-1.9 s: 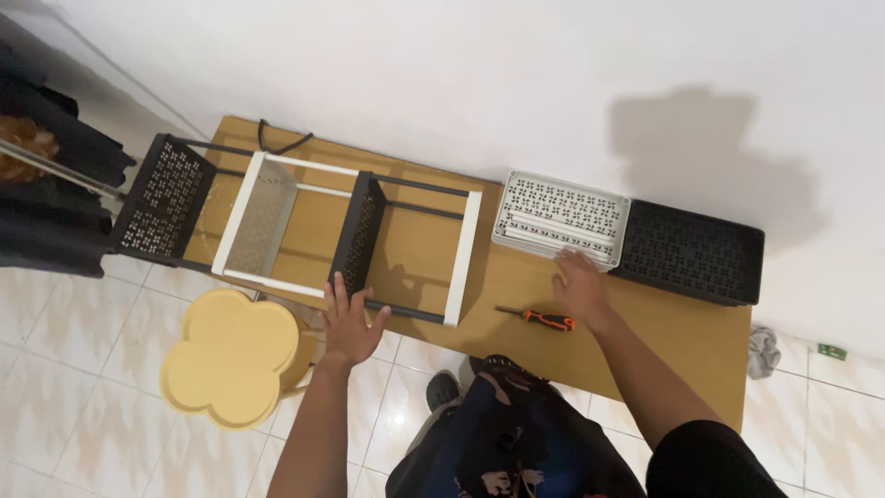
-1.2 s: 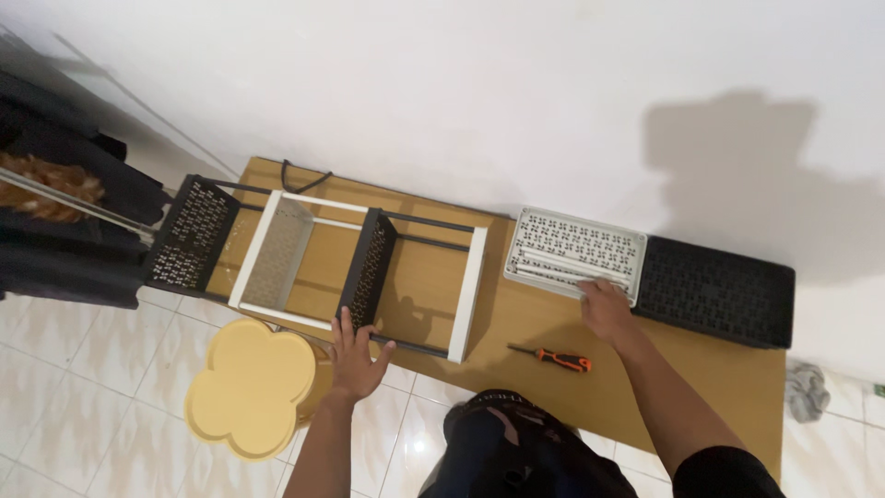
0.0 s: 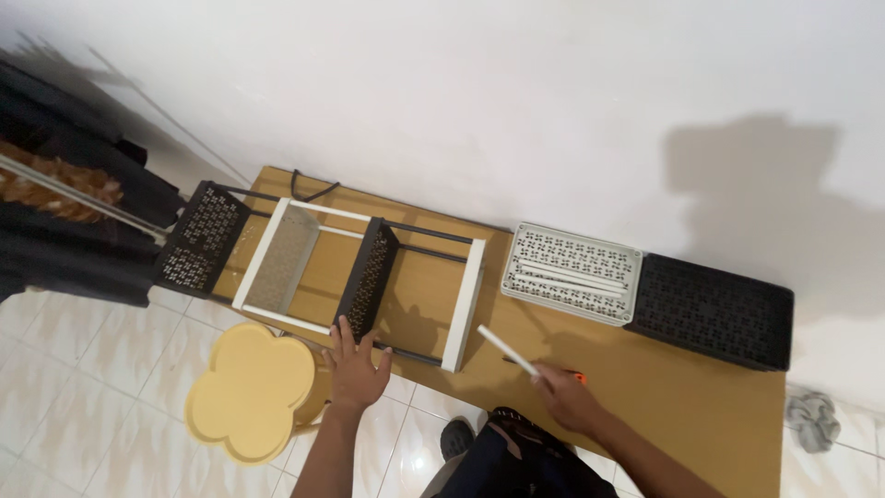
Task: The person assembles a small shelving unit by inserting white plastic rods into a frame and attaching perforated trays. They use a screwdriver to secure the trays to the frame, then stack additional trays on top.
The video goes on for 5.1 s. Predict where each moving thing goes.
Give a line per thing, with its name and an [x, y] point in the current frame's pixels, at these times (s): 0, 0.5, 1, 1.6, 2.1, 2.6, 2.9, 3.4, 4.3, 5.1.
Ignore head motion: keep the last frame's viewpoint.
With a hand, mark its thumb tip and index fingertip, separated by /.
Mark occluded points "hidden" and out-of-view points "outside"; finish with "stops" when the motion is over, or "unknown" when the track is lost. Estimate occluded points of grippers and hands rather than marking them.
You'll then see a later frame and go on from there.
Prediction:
black and white shelving unit: [322, 273] [322, 273] [322, 273] [322, 273] [322, 273] [300, 291] [296, 293] [303, 295] [321, 294] [315, 302]
white plastic rod: [514, 357] [467, 392] [462, 392] [480, 389] [474, 395] [469, 389] [466, 391] [474, 398] [464, 402] [459, 407]
left hand: [389, 350]/[375, 329] [429, 375]/[415, 354] [423, 368]/[411, 355] [439, 381]/[420, 342] [455, 374]/[423, 337] [459, 379]/[426, 341] [459, 379]/[425, 342] [448, 368]/[429, 343] [459, 371]/[440, 347] [458, 373]/[442, 352]
right hand: [536, 376]/[531, 370] [492, 415]/[488, 404] [491, 413]/[486, 392] [517, 401]/[501, 378] [513, 402]/[499, 378] [516, 384]/[502, 364] [515, 387]/[499, 365] [518, 394]/[507, 375] [480, 378]/[495, 375] [494, 379]/[510, 381]

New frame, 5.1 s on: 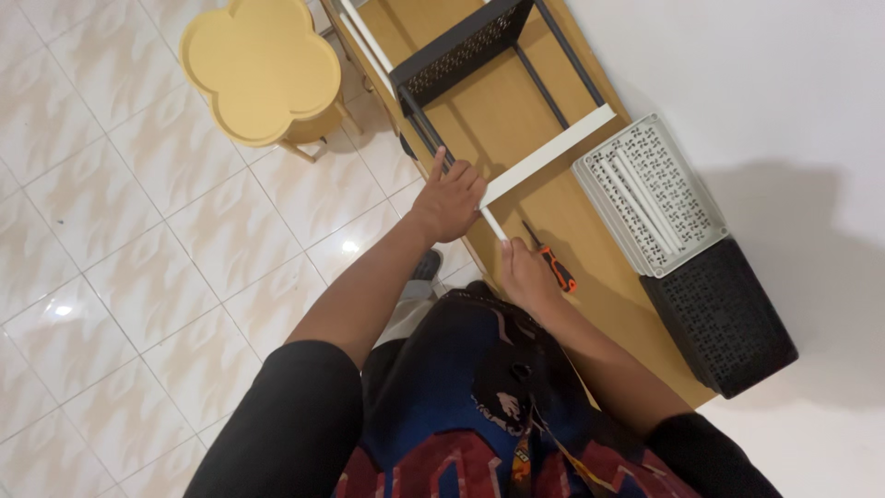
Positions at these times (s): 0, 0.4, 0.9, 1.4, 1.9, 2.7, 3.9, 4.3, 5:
black and white shelving unit: [429, 21] [428, 17] outside outside outside [417, 4] [420, 16] [391, 9] [407, 30]
white plastic rod: [506, 243] [518, 260] [513, 295] stops
orange and black screwdriver: [552, 263] [552, 263] [552, 263] [552, 263] [552, 263] [570, 255] hidden [604, 241] [604, 241]
left hand: [479, 216]/[477, 187] [475, 211]/[472, 184] [463, 211]/[469, 167] [436, 196]/[444, 162] [430, 191]/[438, 158] [452, 221]/[455, 197] [456, 224]/[467, 204] [462, 229]/[465, 202] [472, 153]/[411, 105]
right hand: [507, 245]/[511, 257] [502, 230]/[510, 262] [530, 259]/[527, 277] [607, 253]/[611, 252] [653, 233]/[655, 222] [573, 265]/[566, 243] [543, 163]/[544, 160] [528, 176]/[543, 161] [503, 240]/[509, 234]

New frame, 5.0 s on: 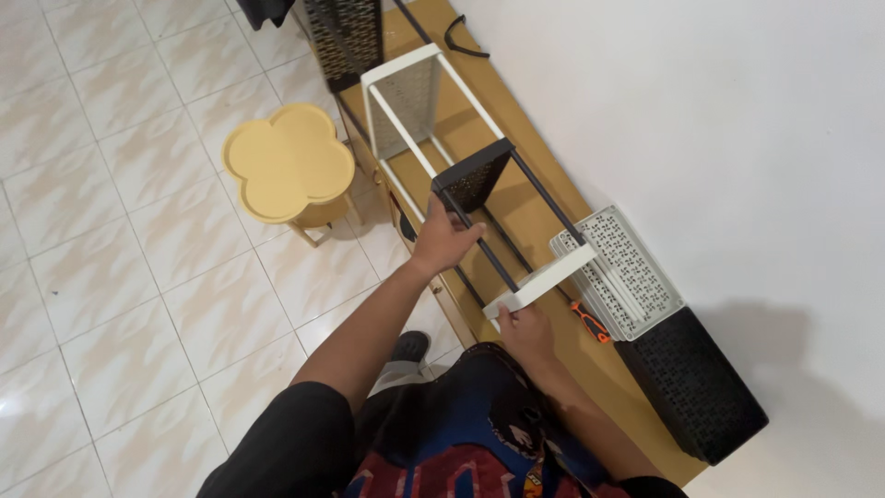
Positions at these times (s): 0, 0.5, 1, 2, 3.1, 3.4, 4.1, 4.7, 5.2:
black and white shelving unit: [436, 138] [442, 137] [435, 119] [431, 112] [427, 122] [430, 120] [437, 124] [444, 146] [440, 150]
white plastic rod: hidden hidden [611, 281] [630, 275] [566, 285] [565, 284] [572, 282] stops
left hand: [480, 227]/[433, 188] [469, 213]/[424, 176] [467, 199]/[429, 155] [528, 257]/[558, 219] [538, 264]/[555, 217] [533, 262]/[554, 222] [521, 269]/[554, 222] [526, 276]/[557, 230] [523, 283]/[559, 234]
right hand: [500, 307]/[504, 304] [491, 310]/[498, 305] [620, 322]/[625, 314] [633, 317]/[638, 314] [582, 326]/[576, 313] [579, 329]/[565, 319] [574, 298]/[583, 311] [569, 284]/[575, 288] [564, 261]/[570, 283]

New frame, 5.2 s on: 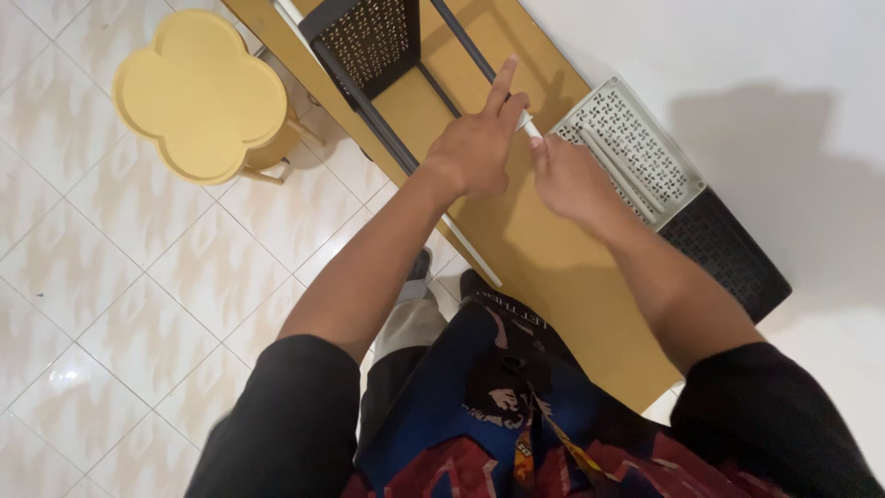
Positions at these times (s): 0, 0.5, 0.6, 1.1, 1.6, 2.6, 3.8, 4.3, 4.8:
black and white shelving unit: [353, 21] [347, 6] [350, 10] [352, 16] outside outside outside outside outside
white plastic rod: [552, 162] [551, 166] [546, 155] [579, 189] [551, 159] stops
white plastic rod: hidden hidden hidden hidden [617, 172] [609, 169] [445, 259] [445, 239] [445, 228]
left hand: [486, 179]/[519, 104] [488, 170]/[519, 106] [488, 174]/[519, 106] [488, 172]/[520, 104] [505, 156]/[522, 89] [486, 289]/[487, 272] [413, 217]/[411, 190] [404, 187]/[401, 169] [421, 199]/[396, 127]
right hand: [531, 137]/[544, 161] [537, 161]/[550, 162] [533, 150]/[547, 163] [530, 121]/[536, 154] [627, 179]/[604, 200] [610, 224]/[606, 223] [472, 273]/[463, 294] [472, 263]/[471, 247] [467, 252]/[464, 226]

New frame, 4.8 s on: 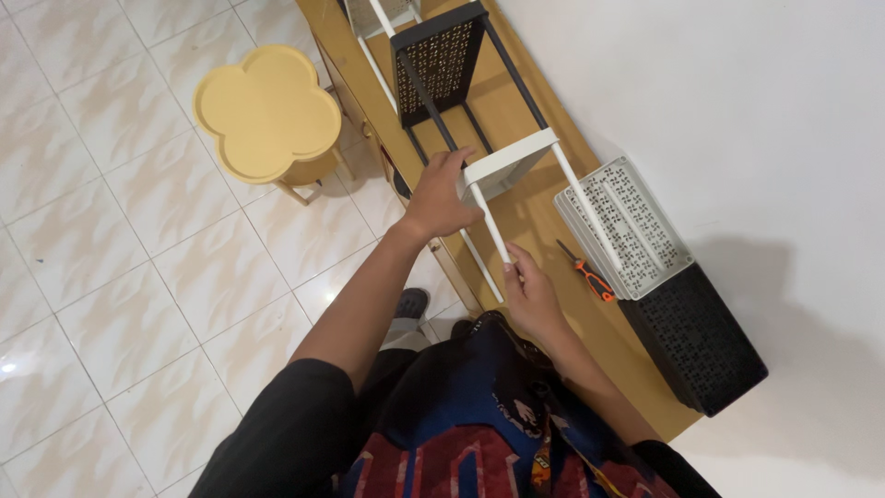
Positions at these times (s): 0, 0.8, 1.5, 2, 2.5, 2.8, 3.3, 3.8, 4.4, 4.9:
black and white shelving unit: [419, 35] [433, 44] [431, 47] [425, 43] [422, 42] [416, 51] [391, 30] [382, 25] [379, 56] [377, 60]
white plastic rod: [586, 205] [586, 205] [586, 205] [586, 205] [586, 205] [586, 205] [586, 205] [586, 205] [540, 270] [524, 285]
white plastic rod: [496, 238] [497, 228] [488, 230] [502, 238] [491, 228] [501, 233] [622, 317] stops
left hand: [478, 213]/[473, 151] [470, 194]/[517, 147] [470, 181]/[514, 140] [480, 184]/[515, 139] [482, 194]/[515, 137] [475, 195]/[510, 139] [468, 192]/[504, 145] [465, 226]/[478, 182] [501, 213]/[489, 193] [484, 213]/[469, 208]
right hand: [507, 267]/[506, 246] [507, 269]/[510, 240] [493, 240]/[506, 248] [506, 223]/[509, 250] [482, 205]/[489, 220] [479, 193]/[485, 221] [517, 326]/[519, 330] [609, 298]/[580, 298] [554, 303]/[543, 312] [524, 324]/[513, 305]

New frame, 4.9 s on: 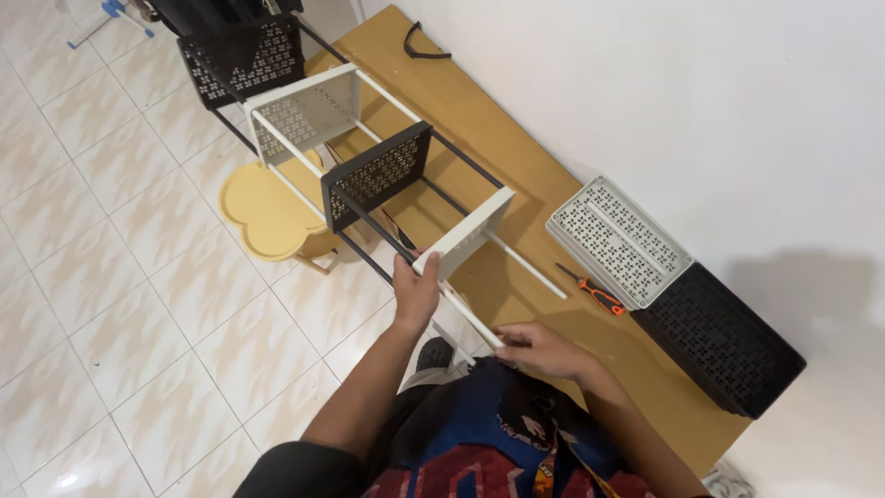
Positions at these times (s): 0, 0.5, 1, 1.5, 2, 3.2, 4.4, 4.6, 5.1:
black and white shelving unit: [340, 145] [343, 73] [386, 105] [373, 123] [371, 147] [362, 179] [426, 226] [408, 251] [402, 254]
white plastic rod: [470, 315] [462, 342] [462, 342] [462, 342] [462, 342] [462, 342] hidden hidden hidden
black curved plastic handle: [420, 48] [420, 48] [420, 48] [420, 48] [420, 48] [420, 48] [420, 48] [414, 112] [427, 116]
left hand: [435, 255]/[424, 254] [436, 255]/[426, 255] [440, 267]/[444, 255] [447, 288]/[447, 283] [444, 290]/[423, 255] [323, 176]/[295, 165] [291, 127]/[275, 98] [284, 143]/[271, 113] [290, 150]/[276, 121]
right hand: [502, 351]/[492, 335] [486, 215]/[482, 216] [471, 221]/[470, 225] [452, 255]/[457, 255] [460, 285]/[471, 290] [387, 209]/[389, 193] [452, 124]/[454, 124] [442, 142]/[441, 135] [455, 140]/[449, 133]

